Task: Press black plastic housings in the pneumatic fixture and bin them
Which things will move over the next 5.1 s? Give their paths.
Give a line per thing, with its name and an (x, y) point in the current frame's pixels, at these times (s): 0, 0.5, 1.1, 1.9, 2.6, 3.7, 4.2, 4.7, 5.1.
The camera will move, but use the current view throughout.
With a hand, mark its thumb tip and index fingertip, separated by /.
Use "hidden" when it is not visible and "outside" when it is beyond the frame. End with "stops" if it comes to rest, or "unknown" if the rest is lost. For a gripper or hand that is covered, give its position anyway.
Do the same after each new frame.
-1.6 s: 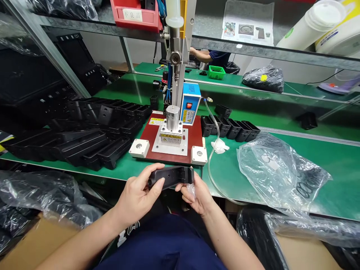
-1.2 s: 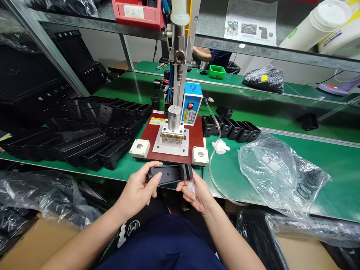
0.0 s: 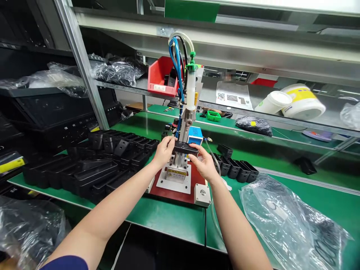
clear plastic bag of rings: (292, 225) (292, 225) (292, 225) (292, 225) (292, 221) hidden hidden hidden (283, 216)
left hand: (174, 138)/(177, 139) (169, 137)/(175, 141) (172, 138)/(178, 141) (170, 141)/(176, 142) (163, 161)/(162, 152) (139, 197)/(142, 192) (140, 197)/(142, 194) stops
right hand: (190, 153)/(189, 145) (186, 153)/(186, 146) (190, 156)/(188, 147) (189, 160)/(189, 148) (265, 223)/(262, 222) unknown

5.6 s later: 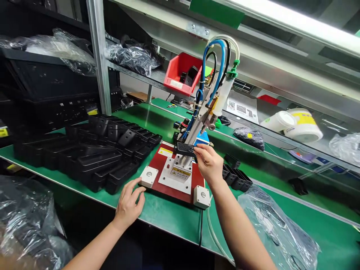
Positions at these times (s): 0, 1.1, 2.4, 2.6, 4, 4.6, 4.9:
left hand: (141, 193)/(145, 190) (142, 192)/(145, 190) (149, 186)/(154, 178) (150, 185)/(153, 177) (153, 181)/(154, 175) stops
right hand: (198, 152)/(193, 150) (200, 160)/(191, 149) (207, 204)/(203, 195) (206, 206)/(204, 195) (202, 209)/(203, 197) stops

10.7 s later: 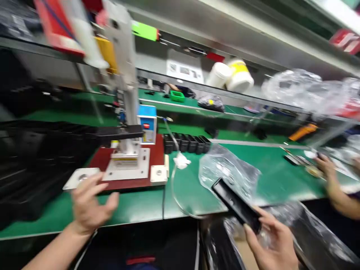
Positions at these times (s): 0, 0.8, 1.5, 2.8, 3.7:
deep black plastic housing: (236, 205) (118, 121) (118, 124) (119, 126) (116, 123)
left hand: (122, 190)/(109, 178) (102, 119)/(103, 108) (98, 121)/(108, 121) (100, 123)/(107, 120) (107, 125)/(92, 108)
right hand: (242, 224)/(256, 220) (129, 122)/(131, 109) (137, 117)/(130, 116) (141, 117)/(134, 117) (139, 112)/(133, 113)

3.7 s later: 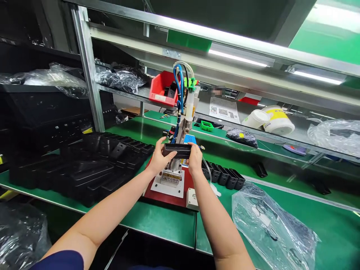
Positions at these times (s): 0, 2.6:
left hand: (176, 152)/(166, 138) (141, 142)/(141, 141)
right hand: (194, 145)/(187, 144) (167, 223)/(163, 226)

